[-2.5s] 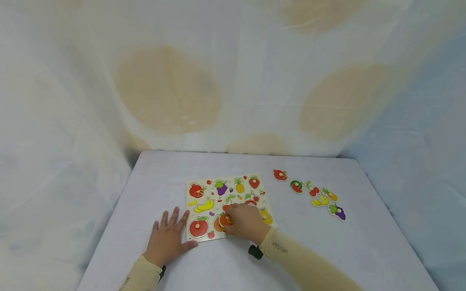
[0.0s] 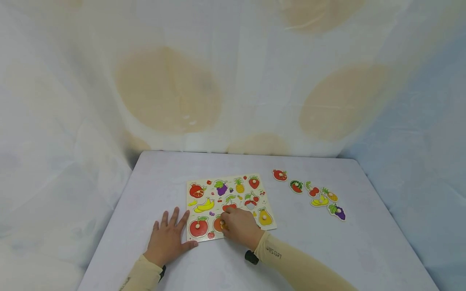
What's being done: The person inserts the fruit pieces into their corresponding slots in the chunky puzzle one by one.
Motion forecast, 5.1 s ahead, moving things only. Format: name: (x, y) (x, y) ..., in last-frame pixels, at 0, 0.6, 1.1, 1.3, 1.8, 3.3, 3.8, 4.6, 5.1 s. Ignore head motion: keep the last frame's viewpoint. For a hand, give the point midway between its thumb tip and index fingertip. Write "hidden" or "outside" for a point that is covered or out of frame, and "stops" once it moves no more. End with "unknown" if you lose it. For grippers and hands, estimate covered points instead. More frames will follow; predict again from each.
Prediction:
right hand: (223, 226) (222, 225) (242, 217) (261, 211) (315, 202) (318, 206) (317, 205) (315, 208) (310, 203)

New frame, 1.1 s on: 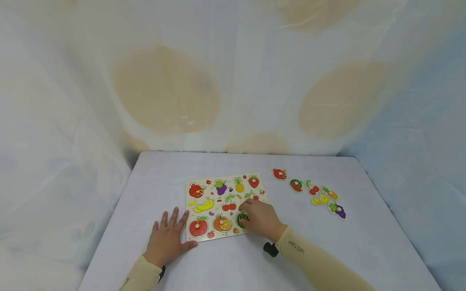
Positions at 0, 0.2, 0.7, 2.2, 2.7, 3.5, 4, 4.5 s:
banana puzzle piece: (320, 200) (320, 200) (320, 200) (318, 201) (317, 203) (316, 204) (312, 200) (286, 189)
right hand: (241, 216) (261, 211) (315, 201) (318, 205) (317, 204) (315, 207) (310, 202) (284, 192)

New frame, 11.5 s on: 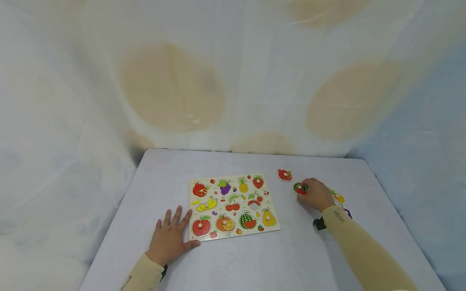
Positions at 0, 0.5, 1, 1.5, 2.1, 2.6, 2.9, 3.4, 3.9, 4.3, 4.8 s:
watermelon puzzle piece: (301, 188) (297, 192) (282, 198) (261, 210) (250, 220) stops
right hand: (301, 191) (297, 195) (282, 203) (261, 216) (251, 223) stops

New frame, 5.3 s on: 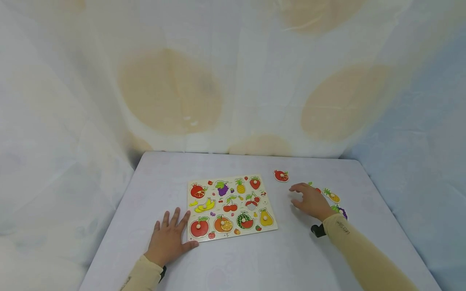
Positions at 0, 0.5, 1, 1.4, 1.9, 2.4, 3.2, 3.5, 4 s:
cherry puzzle piece: (315, 188) (315, 188) (313, 191) (311, 192) (310, 191) (309, 193) (297, 192) (284, 193) (254, 198)
right hand: (291, 196) (312, 193) (313, 194) (312, 195) (308, 194) (308, 196) (295, 195) (282, 197) (252, 202)

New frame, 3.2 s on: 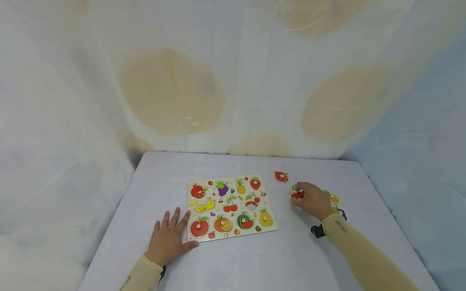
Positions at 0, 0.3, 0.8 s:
cherry puzzle piece: (297, 192) (284, 193) (254, 198)
right hand: (295, 196) (282, 197) (252, 202)

